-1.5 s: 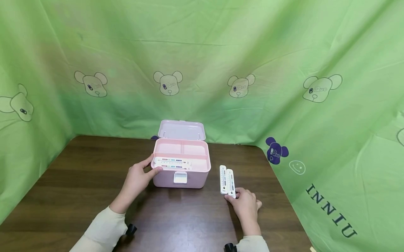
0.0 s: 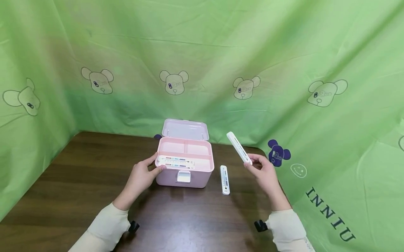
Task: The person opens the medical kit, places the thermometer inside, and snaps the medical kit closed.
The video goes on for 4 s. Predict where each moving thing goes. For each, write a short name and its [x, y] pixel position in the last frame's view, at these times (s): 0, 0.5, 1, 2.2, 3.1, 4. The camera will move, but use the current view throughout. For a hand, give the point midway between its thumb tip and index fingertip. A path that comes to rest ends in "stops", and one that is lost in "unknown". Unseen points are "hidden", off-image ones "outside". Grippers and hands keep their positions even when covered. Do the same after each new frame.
thermometer in white case: [239, 148] [222, 146] [208, 156] [187, 164] [176, 164] [176, 164]
right hand: [257, 160] [244, 153] [231, 156] [213, 163] [201, 164] [201, 163]

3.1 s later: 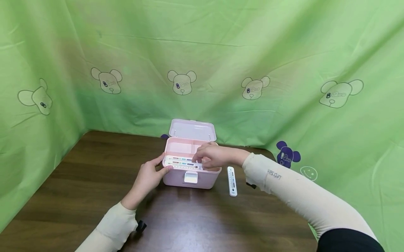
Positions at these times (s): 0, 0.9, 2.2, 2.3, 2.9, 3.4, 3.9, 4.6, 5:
thermometer in white case: [232, 181] [232, 181] [232, 181] [232, 181] [233, 182] [232, 181] [233, 180] [233, 177] [243, 168]
right hand: [209, 165] [209, 164] [246, 158] [248, 161] [249, 180] [245, 191] [244, 192] [250, 190] [259, 180]

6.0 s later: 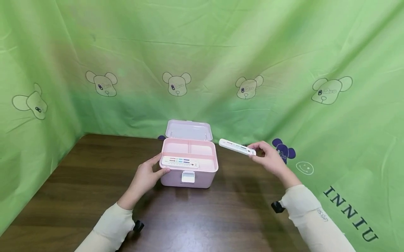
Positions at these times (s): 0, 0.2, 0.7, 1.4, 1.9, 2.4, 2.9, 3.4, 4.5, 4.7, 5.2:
thermometer in white case: [237, 147] [232, 146] [220, 152] [207, 155] [198, 155] [189, 157] [184, 158] [181, 158] stops
right hand: [259, 152] [255, 150] [242, 151] [229, 153] [221, 153] [214, 157] [208, 160] [206, 159] [208, 159] [211, 156] [221, 148]

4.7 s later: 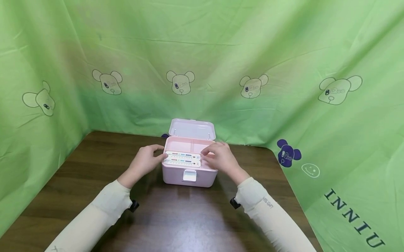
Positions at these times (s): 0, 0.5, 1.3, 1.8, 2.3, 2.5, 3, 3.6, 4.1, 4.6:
left hand: [176, 151] [175, 144] [179, 137] [179, 138] [180, 137] [179, 137] [179, 136] [178, 134] [179, 133] [177, 129]
right hand: [213, 156] [223, 148] [228, 142] [226, 143] [226, 142] [226, 141] [226, 140] [227, 140] [227, 139] [231, 137]

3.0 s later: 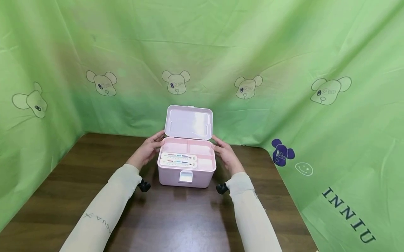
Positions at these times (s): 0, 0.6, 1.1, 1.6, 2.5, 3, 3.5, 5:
pink medical kit box: [187, 165] [187, 164] [186, 164] [185, 164] [185, 164] [185, 164] [185, 163] [187, 153]
left hand: [175, 137] [174, 135] [175, 134] [173, 130] [174, 133] [175, 138] [175, 144] [175, 147]
right hand: [222, 140] [223, 140] [223, 140] [227, 138] [224, 139] [224, 146] [224, 150] [222, 151]

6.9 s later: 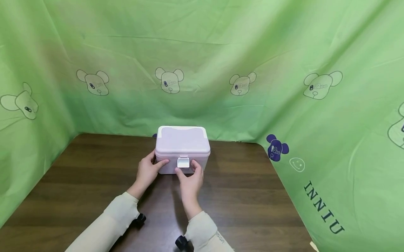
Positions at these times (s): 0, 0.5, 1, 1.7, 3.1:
right hand: [195, 165] [192, 163] [193, 163] [193, 154] [193, 158]

